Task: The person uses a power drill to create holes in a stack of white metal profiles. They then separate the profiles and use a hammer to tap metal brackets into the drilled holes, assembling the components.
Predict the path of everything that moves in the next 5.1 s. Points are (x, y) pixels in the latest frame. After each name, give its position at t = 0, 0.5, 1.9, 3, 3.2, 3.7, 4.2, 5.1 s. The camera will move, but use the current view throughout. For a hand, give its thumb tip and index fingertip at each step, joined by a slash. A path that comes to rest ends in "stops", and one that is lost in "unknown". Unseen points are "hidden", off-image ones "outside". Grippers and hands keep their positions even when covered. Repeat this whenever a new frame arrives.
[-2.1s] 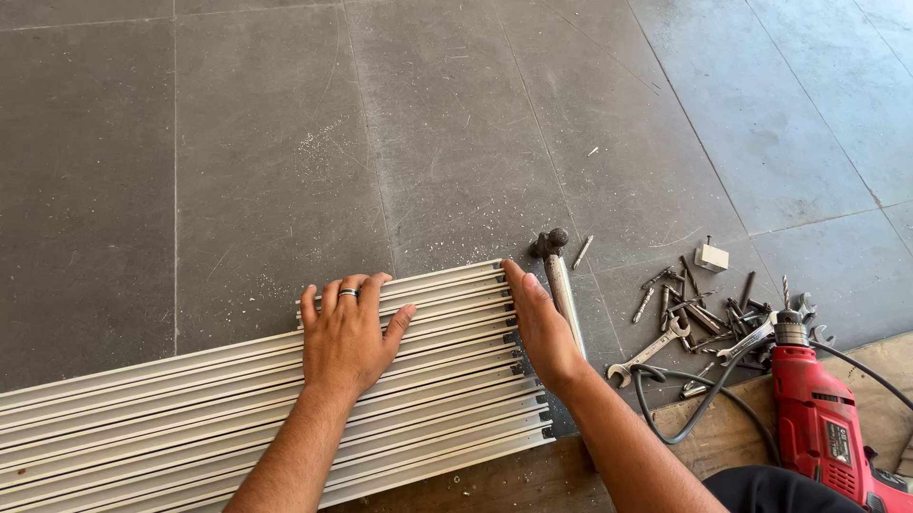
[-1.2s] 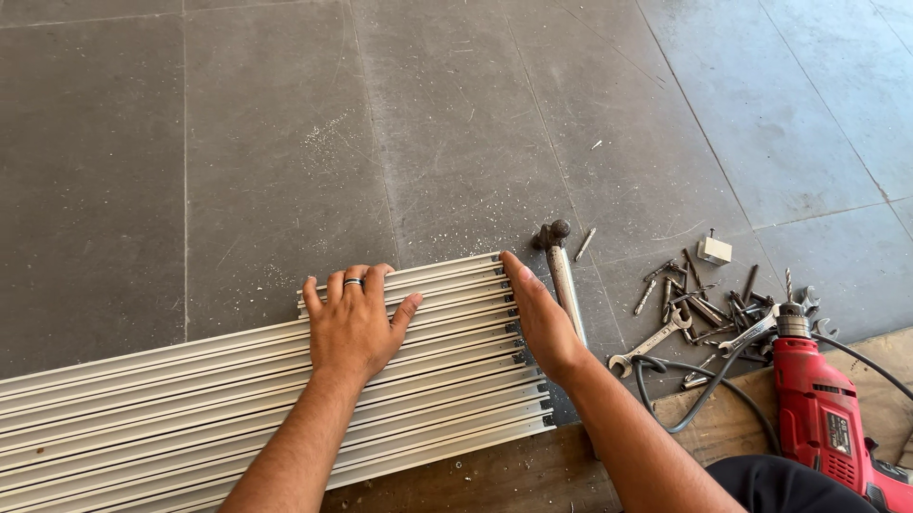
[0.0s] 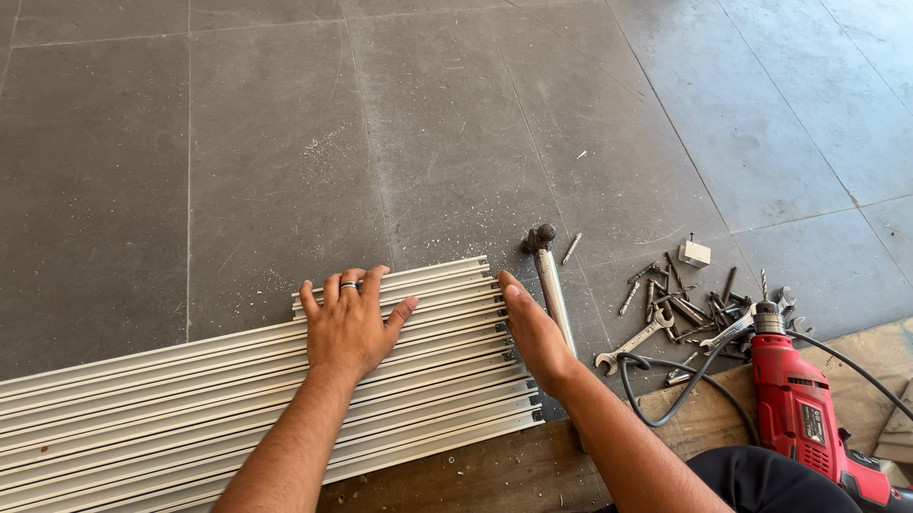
left hand: (411, 301)/(378, 270) (408, 301)/(377, 262) (274, 296)/(274, 284) unknown
right hand: (514, 289)/(506, 274) (547, 282)/(525, 273) (625, 292)/(615, 286) (878, 232)/(798, 125) (860, 189)/(776, 99) (800, 189)/(737, 132) outside (766, 386)/(782, 333)

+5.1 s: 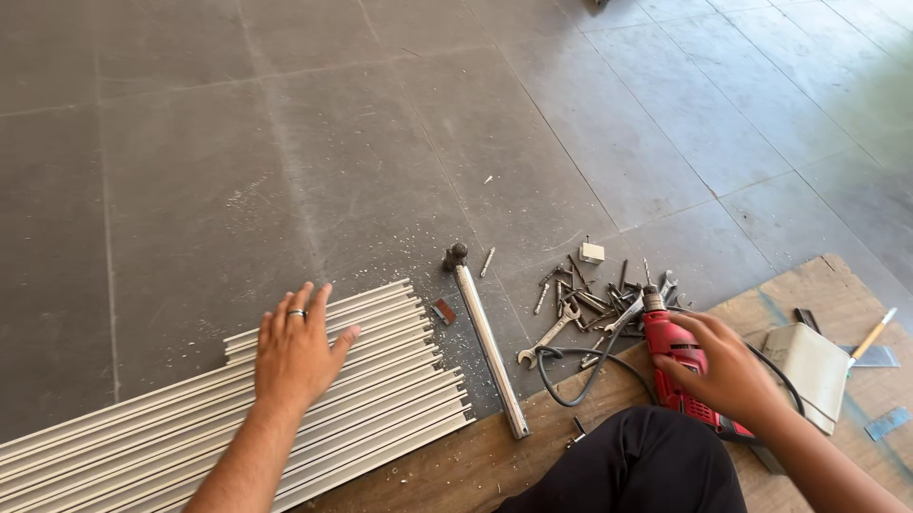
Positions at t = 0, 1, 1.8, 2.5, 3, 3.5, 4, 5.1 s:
red corded power drill: (679, 363) (715, 277) (535, 389) (496, 408) (482, 413) (477, 406) (476, 411) (505, 362)
left hand: (356, 326)/(320, 285) (366, 318)/(323, 275) (413, 369)/(379, 325) (412, 366)/(380, 321) (404, 367)/(368, 321) (405, 368)/(367, 321) (405, 366)/(367, 318) (412, 372)/(372, 324)
right hand: (662, 362)/(670, 313) (735, 318)/(738, 252) (563, 430)/(517, 354) (524, 454)/(474, 379) (517, 445)/(456, 385) (515, 432)/(447, 387) (509, 435)/(465, 405) (543, 403)/(482, 341)

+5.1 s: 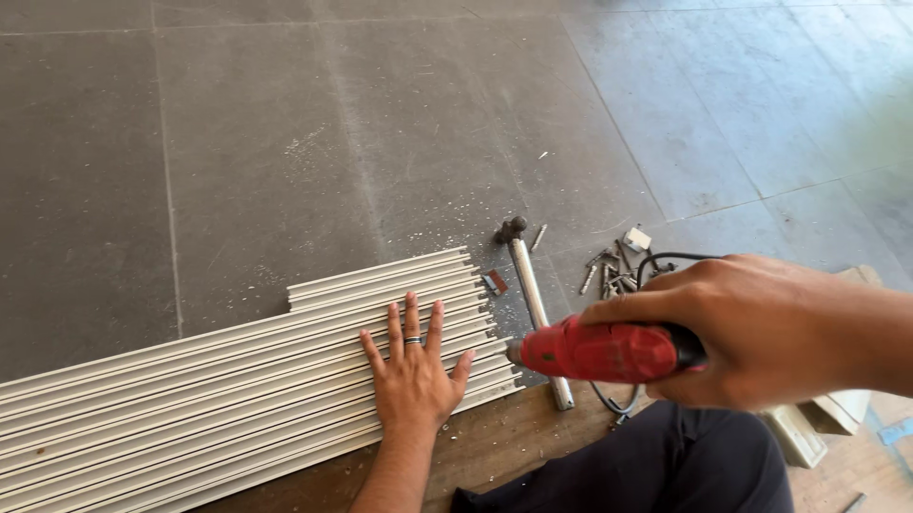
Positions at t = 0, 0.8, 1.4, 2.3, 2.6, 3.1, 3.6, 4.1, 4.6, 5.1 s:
red corded power drill: (602, 351) (598, 362) (568, 385) (561, 387) (555, 382) (596, 344) (594, 348) (581, 342) (572, 365) (558, 357)
right hand: (660, 395)/(581, 327) (645, 401)/(580, 335) (626, 414)/(544, 371) (635, 395)/(539, 382) (628, 402)/(525, 381) (652, 381)/(567, 314) (637, 384)/(570, 321) (631, 374)/(562, 316) (622, 397)/(548, 351) (619, 378)/(533, 341)

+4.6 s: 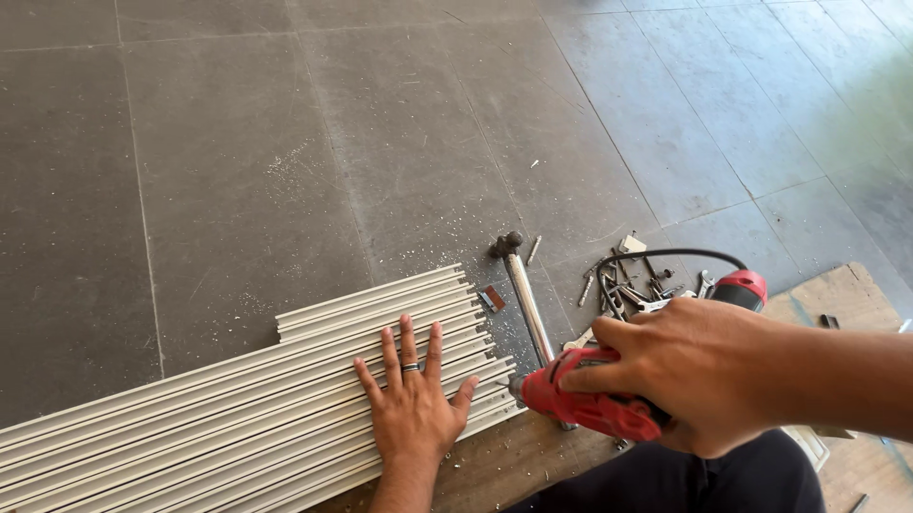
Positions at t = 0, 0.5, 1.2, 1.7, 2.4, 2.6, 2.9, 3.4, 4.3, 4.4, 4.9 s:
red corded power drill: (592, 399) (578, 391) (564, 393) (563, 392) (616, 366) (622, 367) (607, 361) (599, 359) (556, 362) (551, 369) (601, 349)
right hand: (647, 433)/(566, 385) (644, 415)/(550, 374) (630, 414)/(557, 390) (644, 393)/(550, 386) (689, 396)/(586, 343) (683, 413)/(601, 340) (668, 396)/(594, 330) (657, 395)/(582, 328) (626, 376)/(532, 361) (628, 379)/(530, 367) (662, 384)/(574, 324)

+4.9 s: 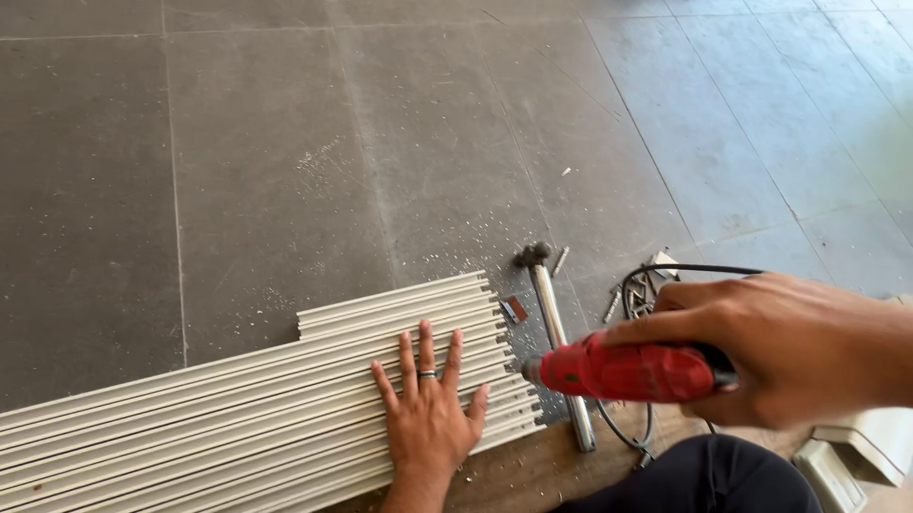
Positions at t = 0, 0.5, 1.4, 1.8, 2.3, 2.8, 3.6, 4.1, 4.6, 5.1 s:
red corded power drill: (628, 370) (602, 369) (575, 373) (559, 374) (566, 367) (561, 369) (559, 377) (544, 381) (592, 331) (583, 339)
left hand: (482, 384)/(448, 330) (467, 329)/(429, 284) (463, 324)/(420, 279) (463, 321)/(422, 277) (466, 321)/(427, 279) (467, 323)/(424, 276) (466, 323)/(428, 282) (455, 319)/(412, 279) stops
right hand: (692, 411)/(600, 343) (651, 412)/(584, 334) (638, 407)/(547, 352) (622, 409)/(546, 368) (639, 403)/(541, 361) (632, 394)/(548, 364) (623, 419)/(522, 371) (608, 409)/(530, 378) (641, 366)/(572, 301) (621, 379)/(568, 312)

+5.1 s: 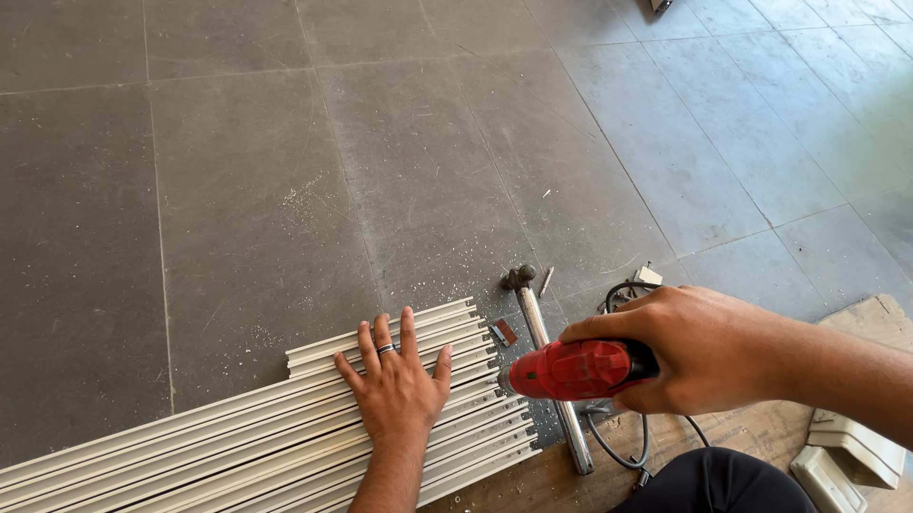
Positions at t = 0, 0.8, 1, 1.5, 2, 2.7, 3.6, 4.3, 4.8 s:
red corded power drill: (573, 369) (564, 398) (565, 394) (551, 386) (546, 384) (542, 384) (578, 347) (567, 362) (543, 370)
left hand: (445, 349)/(400, 311) (443, 351)/(399, 311) (445, 350)/(400, 310) (445, 349)/(402, 309) (446, 350)/(403, 309) (445, 347)/(402, 306) (436, 339)/(388, 311) (435, 332)/(386, 314) (434, 328)/(385, 315)
right hand: (614, 409)/(557, 341) (609, 438)/(548, 367) (614, 432)/(540, 368) (606, 417)/(523, 369) (609, 403)/(525, 376) (604, 401)/(529, 382) (633, 384)/(555, 316) (617, 402)/(547, 337) (606, 398)/(519, 353)

